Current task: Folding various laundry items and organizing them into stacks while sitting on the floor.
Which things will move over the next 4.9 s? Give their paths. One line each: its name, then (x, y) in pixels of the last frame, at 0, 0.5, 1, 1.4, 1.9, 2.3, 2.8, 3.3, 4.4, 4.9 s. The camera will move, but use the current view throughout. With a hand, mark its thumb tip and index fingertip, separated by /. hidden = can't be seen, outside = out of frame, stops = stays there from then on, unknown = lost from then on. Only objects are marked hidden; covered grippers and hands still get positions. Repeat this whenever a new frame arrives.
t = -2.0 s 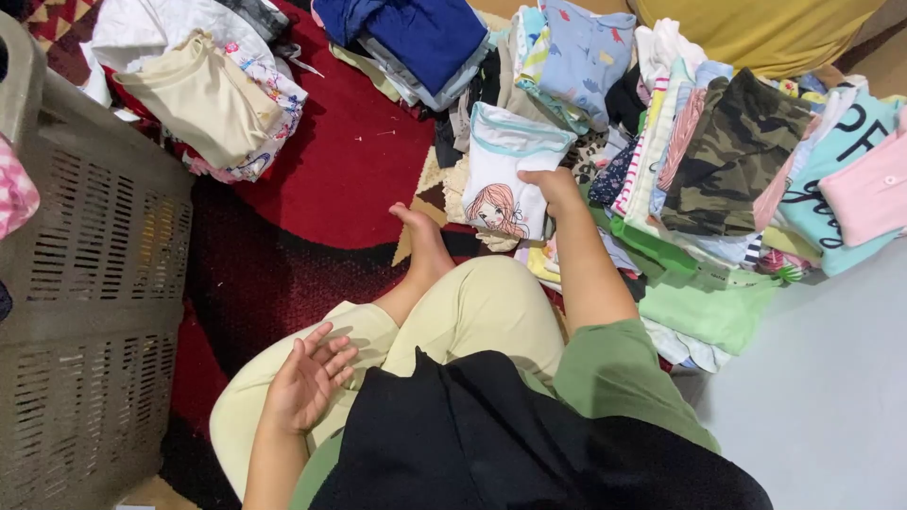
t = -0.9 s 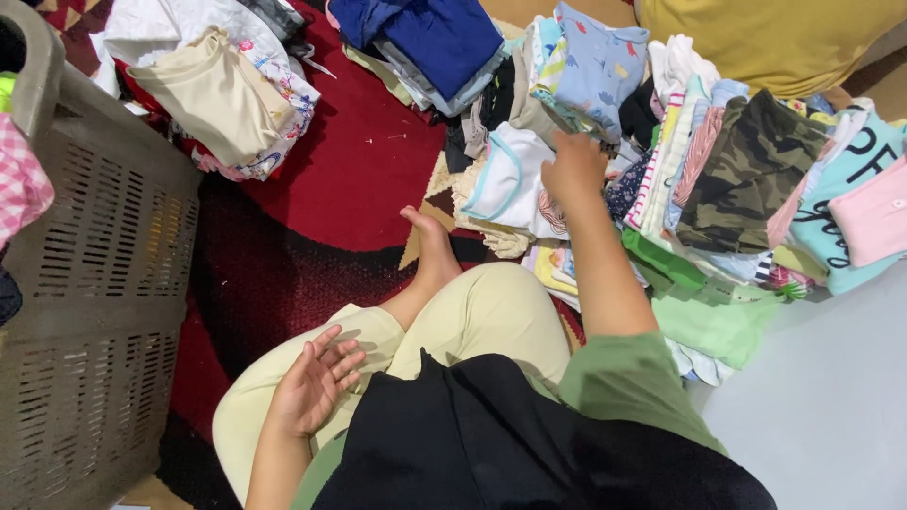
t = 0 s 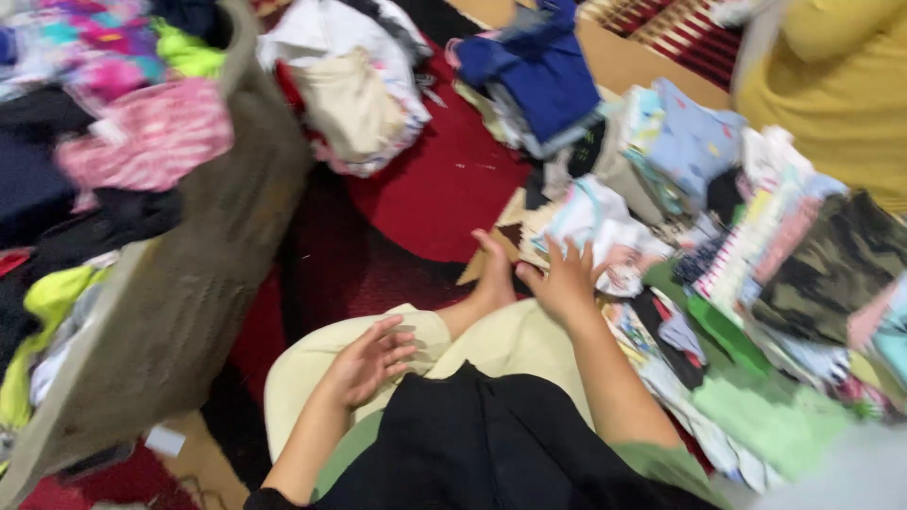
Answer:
white tank top with blue stripes and lettering: hidden outside outside outside outside (122, 322) (416, 302) (390, 331) (431, 329) (432, 327)
left hand: (377, 326)/(400, 319) (210, 216)/(176, 189) outside outside outside (203, 214)/(172, 213) (334, 266)/(359, 262) (381, 311)/(386, 311) (327, 318)/(315, 267) (253, 337)/(255, 369)
right hand: (516, 268)/(546, 236) (455, 335)/(463, 297) (450, 333)/(456, 298) (449, 328)/(455, 295) (452, 336)/(456, 303) (428, 347)/(428, 281) (512, 241)/(498, 234) (425, 387)/(428, 321) (546, 252)/(540, 247) (617, 313)/(613, 309)

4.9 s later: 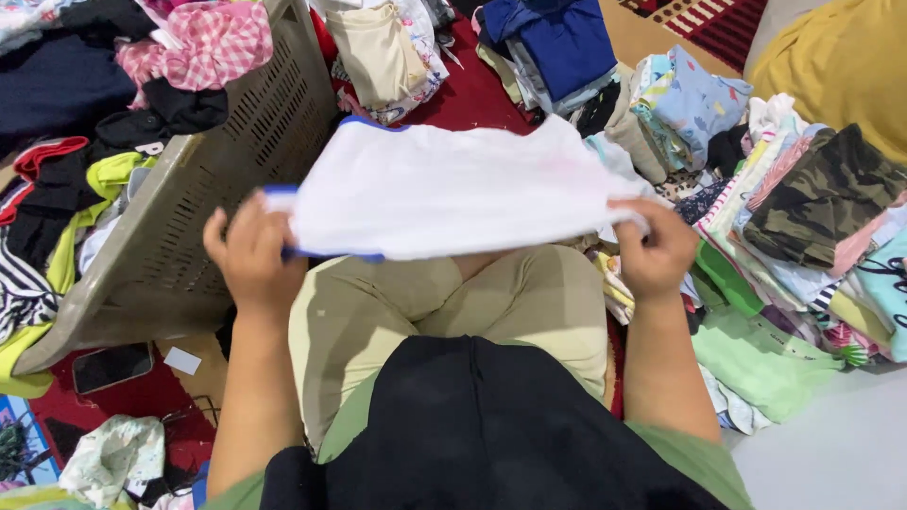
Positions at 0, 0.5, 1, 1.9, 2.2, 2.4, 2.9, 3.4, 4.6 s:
white tank top with blue stripes and lettering: (453, 191) (444, 292) (447, 288) (452, 298) (450, 297) (451, 298) (448, 283) (454, 301) (390, 304)
left hand: (286, 220)/(286, 246) (304, 332)/(312, 325) (310, 303)/(310, 304) (311, 340)/(303, 340) (322, 281)/(292, 276) (350, 244)/(316, 247) (346, 243)/(348, 233) (329, 300)/(344, 286) (383, 276)/(386, 264)
right hand: (620, 213)/(617, 207) (590, 319)/(577, 311) (588, 284)/(593, 279) (589, 297)/(599, 298) (589, 254)/(603, 250) (549, 224)/(564, 224) (541, 237)/(545, 217) (593, 283)/(573, 275) (423, 312)/(413, 276)

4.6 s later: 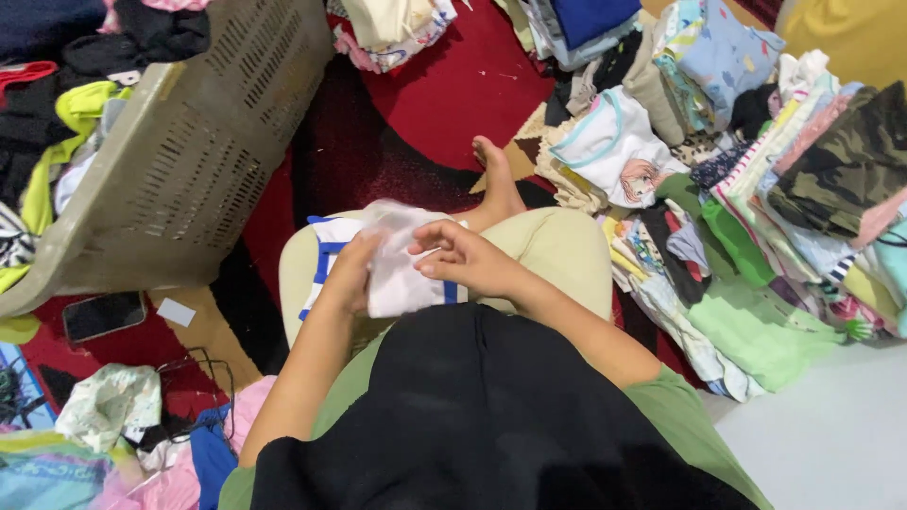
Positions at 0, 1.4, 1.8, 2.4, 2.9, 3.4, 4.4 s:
white tank top with blue stripes and lettering: (390, 262) (380, 210) (420, 204) (595, 112) (624, 119) (620, 130) (615, 143)
left hand: (382, 234)/(385, 222) (354, 210)/(380, 198) (405, 211)/(431, 205) (428, 211)/(444, 206) (441, 212)/(452, 209) (444, 210)/(451, 212) (370, 161)/(369, 132)
right hand: (424, 272)/(415, 233) (403, 295)/(403, 280) (444, 215)/(438, 209) (616, 122)/(623, 111) (633, 117)/(686, 88) (606, 123)/(636, 115) (461, 236)/(468, 217)

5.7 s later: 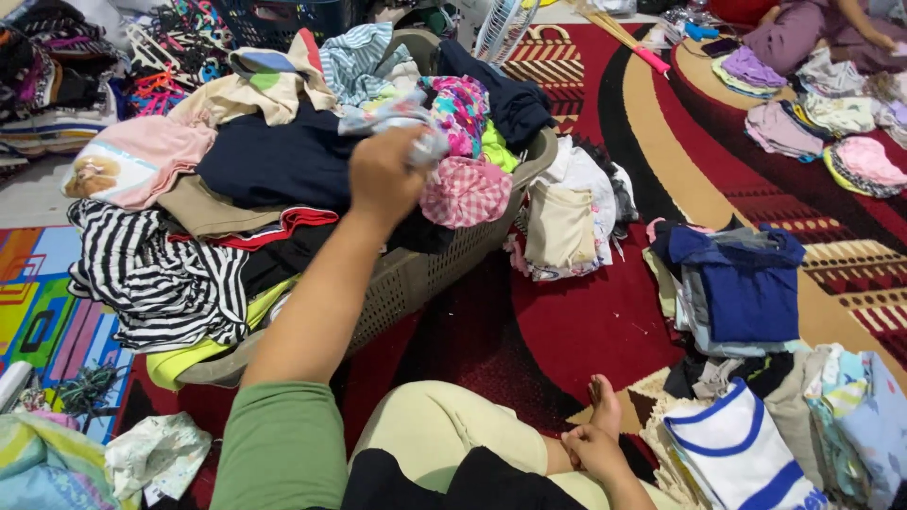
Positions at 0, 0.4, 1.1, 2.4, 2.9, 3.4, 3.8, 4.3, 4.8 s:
light blue patterned top with red words: (394, 125) (545, 277) (531, 397) (474, 437) (461, 436) (477, 466) (461, 437) (462, 438) (451, 438)
left hand: (431, 152)/(425, 132) (548, 360)/(539, 352) (465, 368)/(457, 346) outside/(402, 419) (356, 453)/(372, 422) outside/(350, 504) (339, 429)/(339, 422) (340, 451)/(339, 445) (323, 459)/(325, 457)
right hand: (564, 434)/(570, 447) (559, 434)/(583, 401) (620, 416)/(622, 402) outside/(511, 454) (544, 493)/(528, 440) outside (572, 418)/(597, 374) (568, 421)/(578, 398) (569, 399)/(587, 372)

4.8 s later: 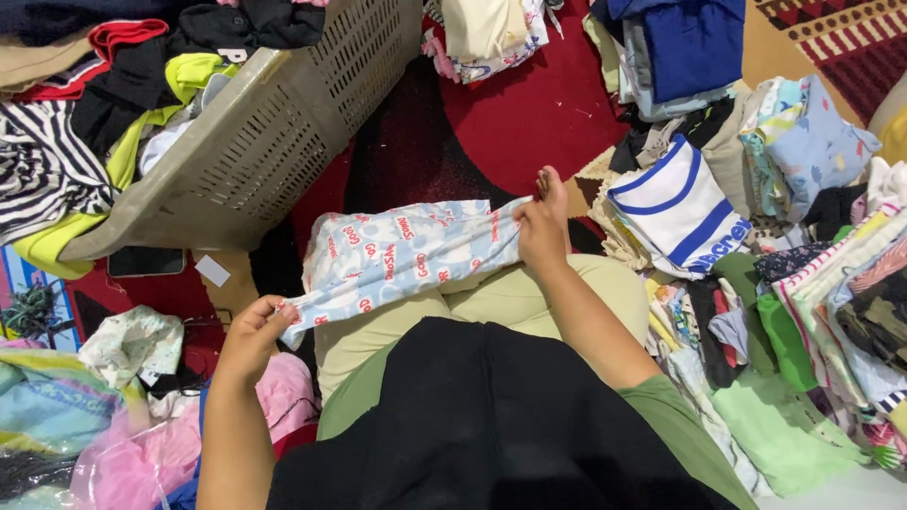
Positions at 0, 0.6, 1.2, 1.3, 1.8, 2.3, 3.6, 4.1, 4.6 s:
light blue patterned top with red words: (408, 258) (420, 254) (431, 237) (437, 243) (428, 259) (416, 263) (426, 255) (455, 251) (401, 257)
left hand: (289, 306)/(291, 305) (361, 192)/(344, 220) (370, 210)/(373, 204) (373, 231)/(373, 233) (343, 269)/(343, 250) (312, 264)/(316, 252) (381, 263)/(372, 236) (469, 300)/(466, 253) (372, 248)/(345, 227)
right hand: (524, 199)/(538, 167) (483, 200)/(494, 195) (531, 190)/(523, 185) (538, 202)/(531, 198) (508, 201)/(538, 188) (514, 212)/(556, 160) (513, 226)/(557, 165) (554, 231)/(567, 220) (395, 334)/(378, 319)

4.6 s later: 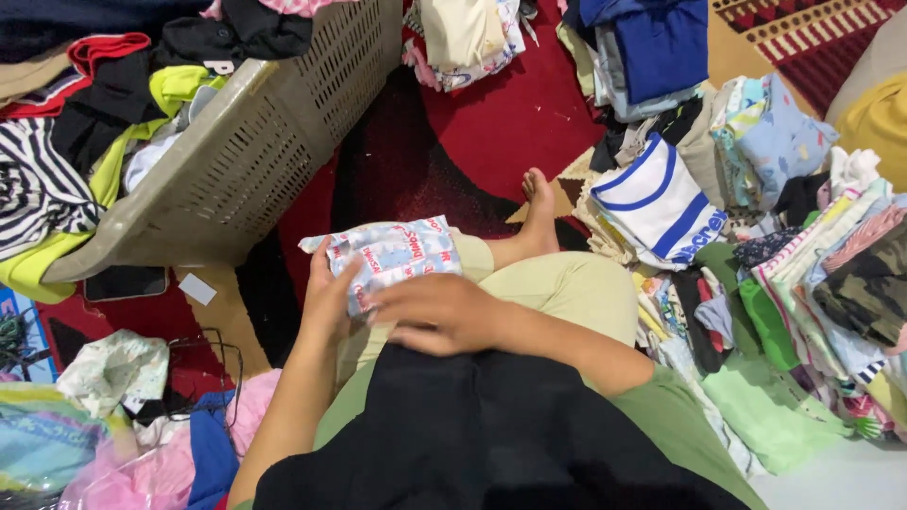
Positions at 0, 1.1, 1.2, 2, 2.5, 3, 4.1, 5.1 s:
light blue patterned top with red words: (390, 259) (542, 202) (587, 202) (680, 179) (677, 186) (684, 201) stops
navy garment with pink, white and green print: (78, 18) (78, 18) (78, 18) (78, 18) (78, 18) (78, 18) (241, 107) (528, 230)
left hand: (359, 254)/(329, 235) (387, 227)/(410, 205) (383, 223)/(416, 219) (391, 205)/(419, 205) (387, 204)/(416, 202) (382, 103)/(370, 68) (345, 139)/(298, 116) (519, 261)/(523, 229)
right hand: (388, 336)/(370, 323) (565, 200)/(533, 202) (615, 196)/(580, 199) (715, 167)/(731, 139) (632, 198)/(672, 180) (520, 243)/(523, 223) (531, 219)/(521, 217) (545, 248)/(538, 223)

